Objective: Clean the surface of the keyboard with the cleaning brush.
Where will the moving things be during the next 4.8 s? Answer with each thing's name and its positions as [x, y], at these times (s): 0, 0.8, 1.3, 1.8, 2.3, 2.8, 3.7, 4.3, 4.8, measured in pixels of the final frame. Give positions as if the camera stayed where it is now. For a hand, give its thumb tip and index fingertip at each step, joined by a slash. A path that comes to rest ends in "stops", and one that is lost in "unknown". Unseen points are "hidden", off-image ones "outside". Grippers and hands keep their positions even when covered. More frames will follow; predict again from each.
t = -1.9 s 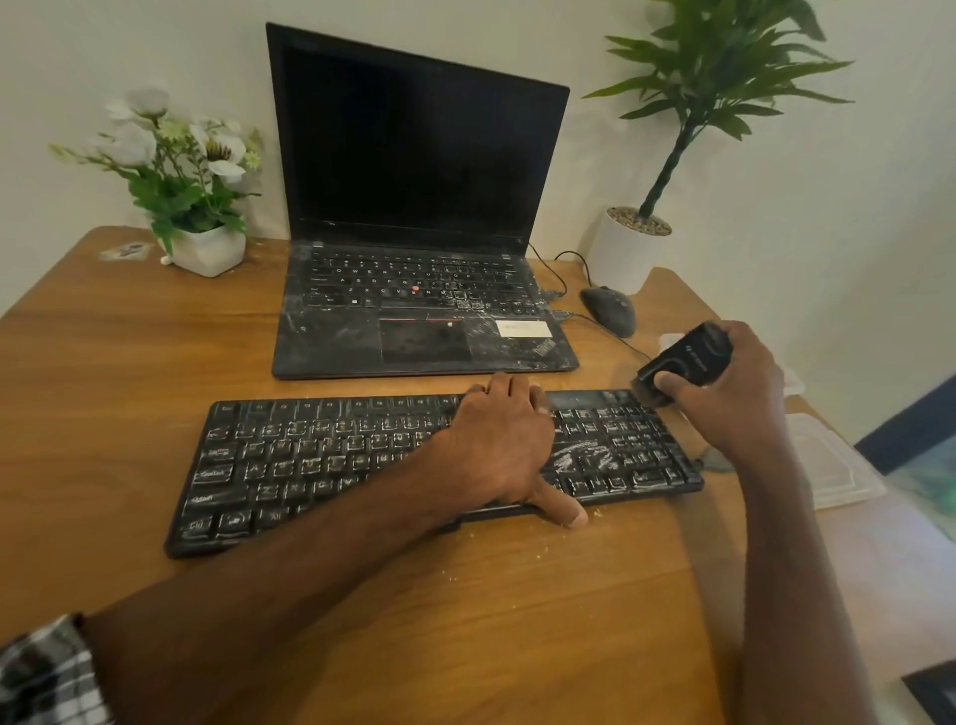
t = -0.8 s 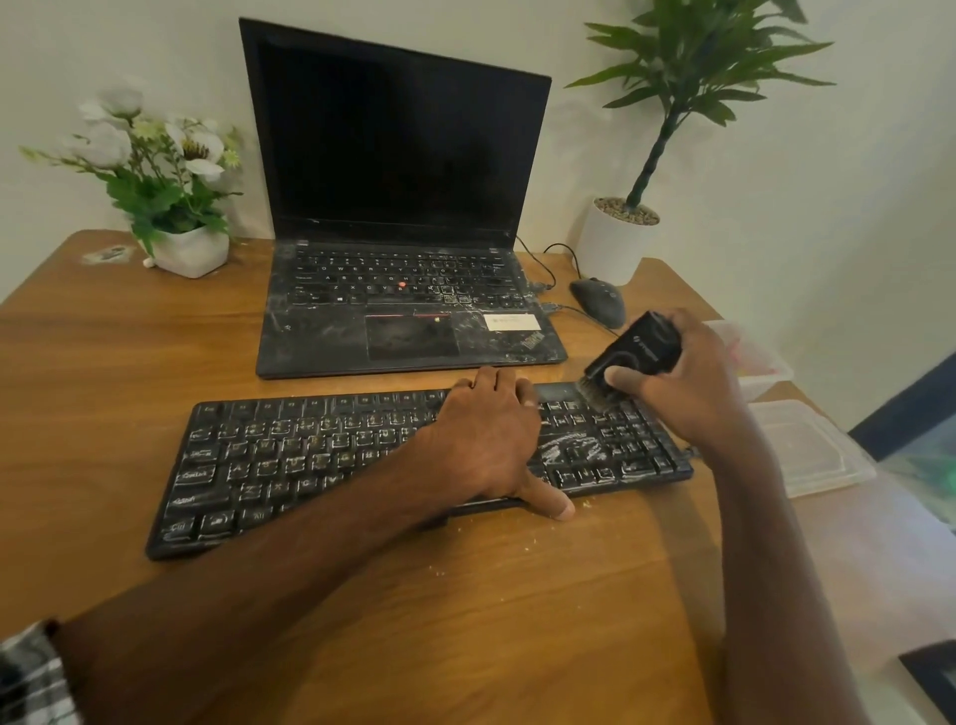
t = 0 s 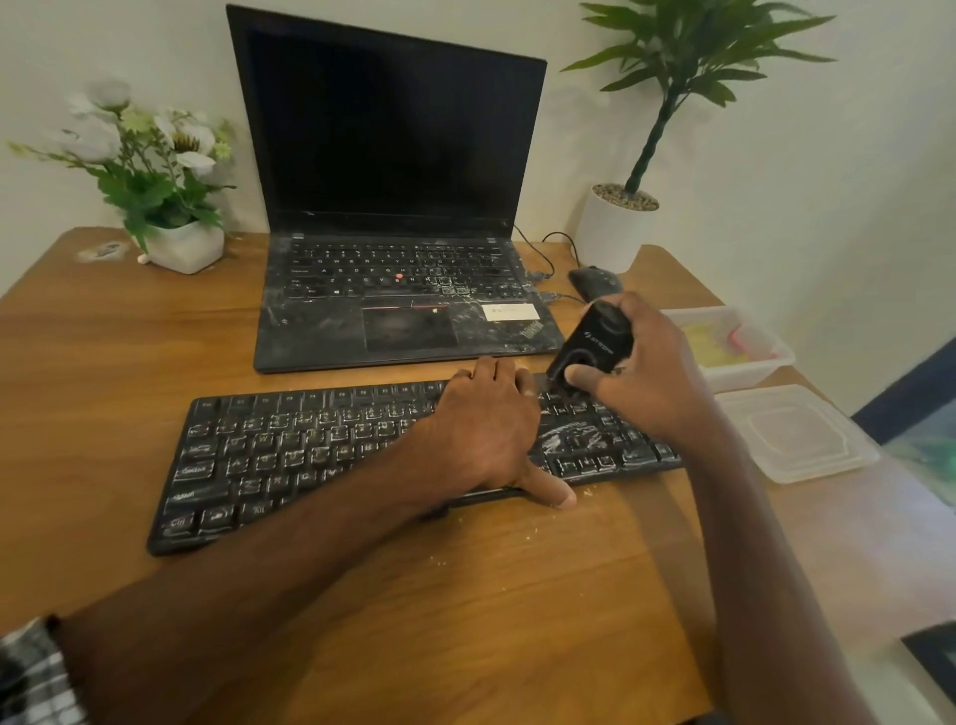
black cleaning brush: [590, 347] [587, 346] [597, 343] [542, 354] [569, 341] [550, 352] [513, 348] [525, 354] [486, 343]
left hand: [566, 505]/[521, 370] [563, 504]/[517, 369] [539, 502]/[509, 359] [467, 510]/[445, 368] [465, 514]/[442, 370] [462, 510]/[440, 368] [462, 507]/[440, 367] [465, 521]/[421, 325] [463, 517]/[429, 315]
right hand: [567, 375]/[592, 313] [566, 377]/[590, 314] [573, 367]/[599, 306] [521, 378]/[549, 316] [543, 365]/[579, 299] [527, 376]/[560, 317] [491, 377]/[502, 310] [514, 392]/[509, 325] [467, 378]/[477, 305]

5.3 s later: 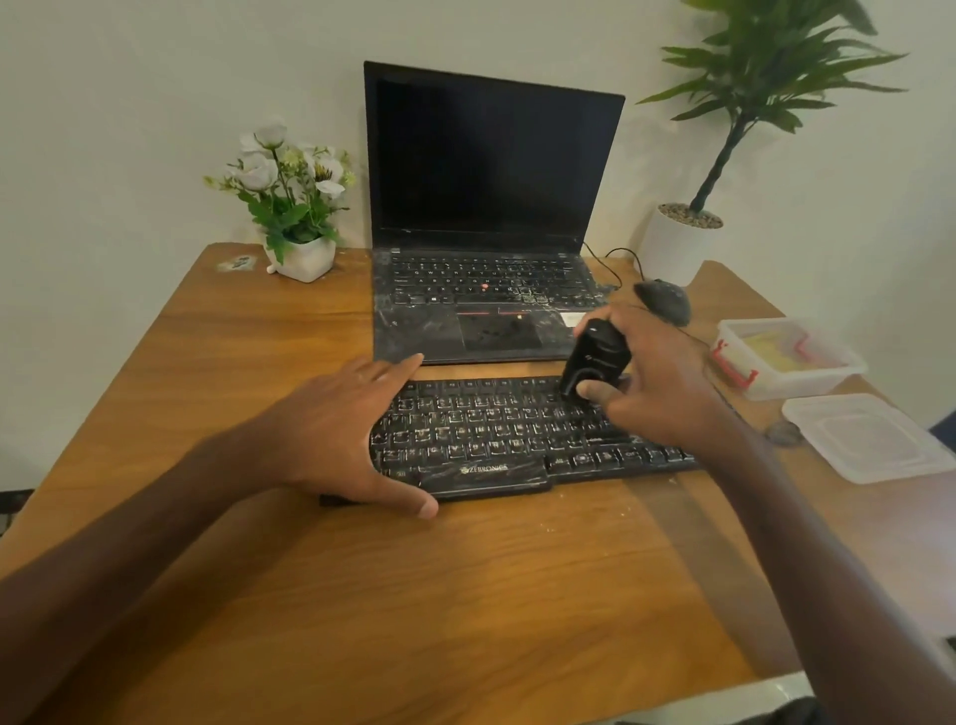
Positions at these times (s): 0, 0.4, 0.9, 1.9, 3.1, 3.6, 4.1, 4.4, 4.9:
black cleaning brush: [595, 362] [533, 365] [545, 361] [499, 360] [401, 368] [441, 351] [371, 342] [345, 365] [337, 361]
left hand: [435, 512]/[427, 346] [439, 510]/[426, 344] [393, 512]/[401, 342] [391, 507]/[402, 352] [341, 510]/[378, 341] [326, 511]/[372, 341] [333, 507]/[360, 325] [331, 506]/[357, 326] [332, 504]/[349, 318]
right hand: [578, 391]/[582, 334] [512, 393]/[520, 332] [530, 392]/[536, 329] [483, 392]/[482, 329] [392, 401]/[379, 340] [432, 388]/[417, 324] [354, 367]/[362, 299] [338, 405]/[323, 342] [328, 390]/[326, 324]

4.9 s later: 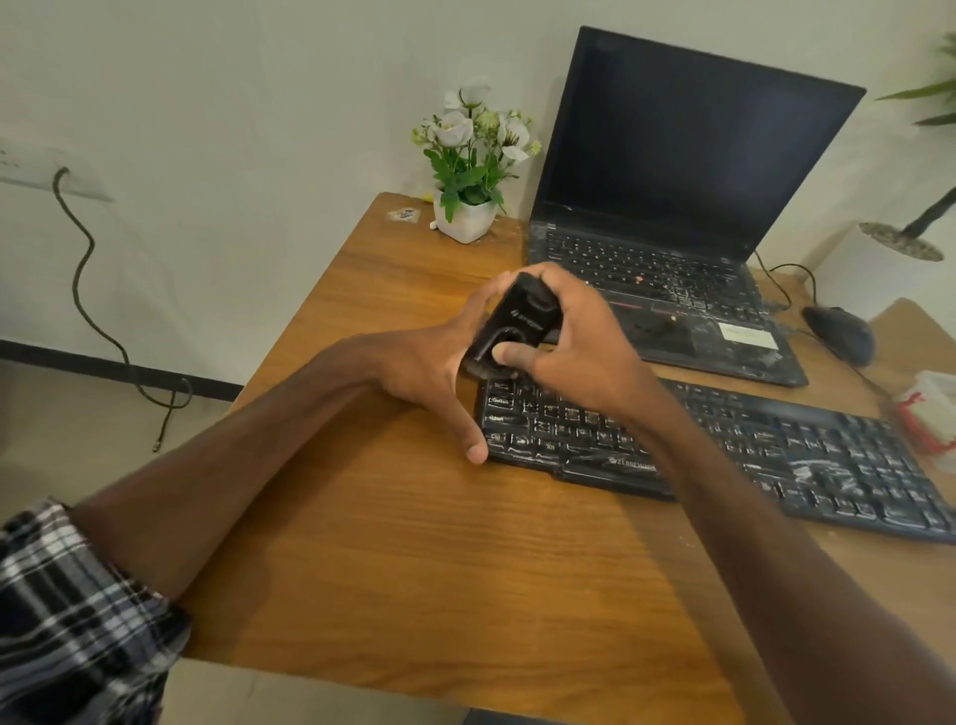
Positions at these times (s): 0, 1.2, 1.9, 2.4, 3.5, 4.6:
black cleaning brush: [512, 326] [534, 327] [515, 330] [528, 320] [514, 335] [592, 350]
left hand: [480, 458]/[518, 286] [486, 461]/[517, 278] [484, 459]/[526, 291] [486, 457]/[528, 292] [484, 452]/[520, 304] [486, 460]/[539, 343]
right hand: [499, 351]/[509, 288] [513, 357]/[523, 292] [497, 357]/[512, 297] [510, 346]/[522, 279] [505, 369]/[499, 305] [579, 382]/[577, 318]

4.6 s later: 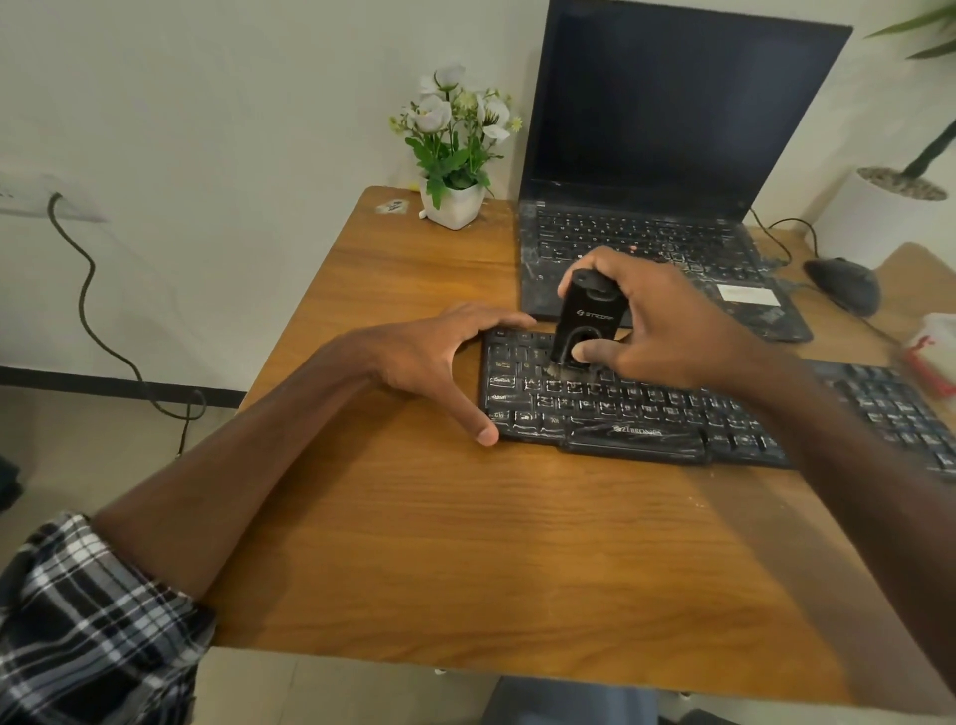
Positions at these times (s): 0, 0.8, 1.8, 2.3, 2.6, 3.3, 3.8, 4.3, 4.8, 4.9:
black cleaning brush: [586, 321] [638, 324] [677, 326] [686, 325] [699, 324] [699, 331] [734, 331] [723, 338] [758, 320] [746, 337]
left hand: [490, 438]/[534, 320] [488, 440]/[541, 326] [490, 440]/[542, 327] [488, 441]/[541, 326] [490, 440]/[543, 326] [489, 440]/[544, 326] [523, 437]/[549, 323] [698, 470]/[700, 298] [683, 463]/[689, 333] [682, 462]/[686, 338]
right hand: [575, 354]/[568, 291] [619, 357]/[624, 286] [655, 360]/[664, 287] [663, 357]/[683, 290] [671, 358]/[692, 288] [676, 363]/[692, 297] [704, 362]/[733, 294] [696, 365]/[722, 299] [730, 351]/[761, 283] [723, 366]/[747, 301]

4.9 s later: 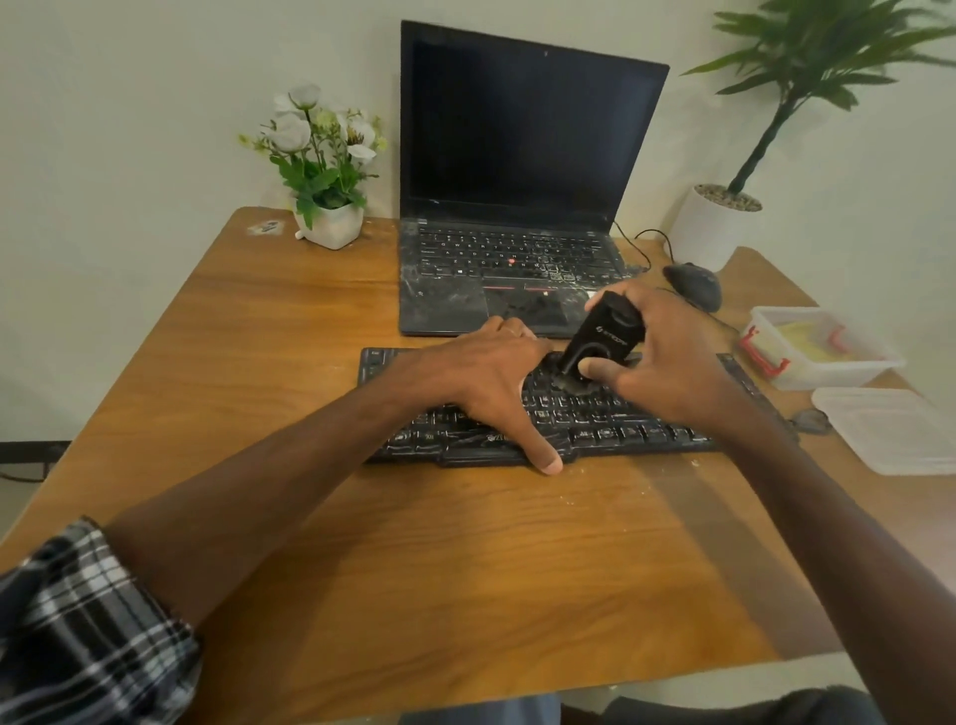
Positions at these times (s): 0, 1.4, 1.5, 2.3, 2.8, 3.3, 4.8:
black cleaning brush: [600, 339] [658, 328] [657, 331] [686, 346] [698, 329] [695, 352] [761, 345]
left hand: [554, 464]/[556, 344] [552, 467]/[550, 339] [551, 466]/[551, 340] [551, 467]/[549, 339] [549, 468]/[549, 340] [549, 468]/[550, 339] [696, 459]/[649, 334]
right hand: [584, 368]/[598, 306] [639, 354]/[660, 297] [636, 360]/[658, 300] [667, 373]/[689, 317] [677, 360]/[701, 301] [679, 375]/[707, 322] [736, 374]/[764, 327]

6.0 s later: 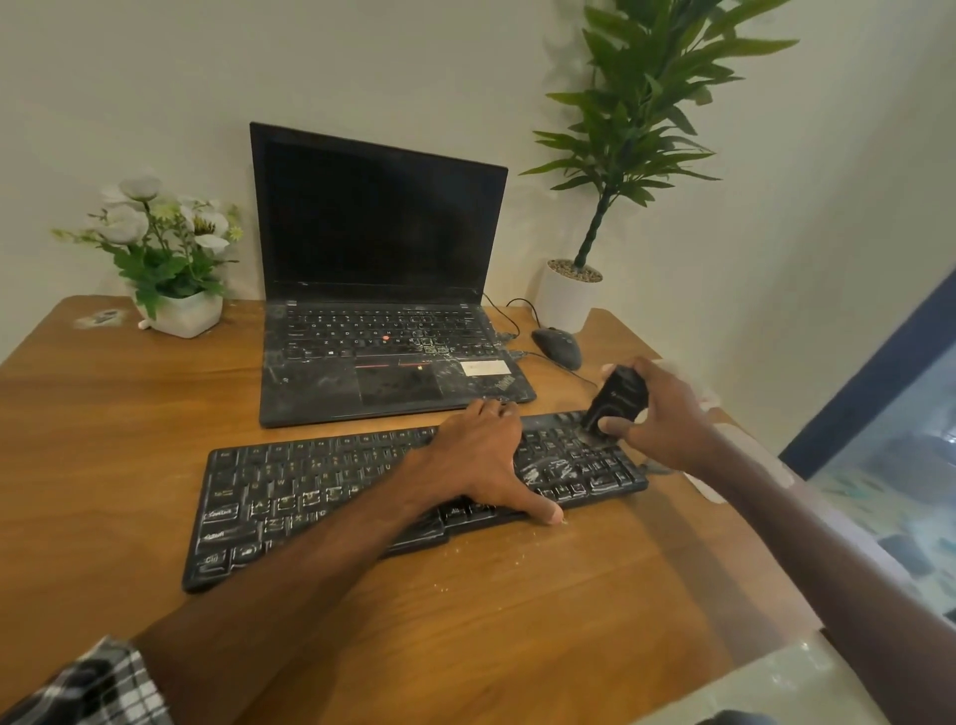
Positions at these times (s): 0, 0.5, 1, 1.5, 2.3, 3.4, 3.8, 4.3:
black cleaning brush: [614, 404] [625, 394] [622, 409] [615, 410] [613, 414] [609, 407] [578, 420] [577, 423]
right hand: [602, 427]/[616, 387] [622, 418]/[624, 370] [618, 435]/[620, 389] [604, 436]/[616, 390] [606, 440]/[616, 393] [596, 429]/[612, 386] [571, 440]/[584, 392] [565, 447]/[573, 395]

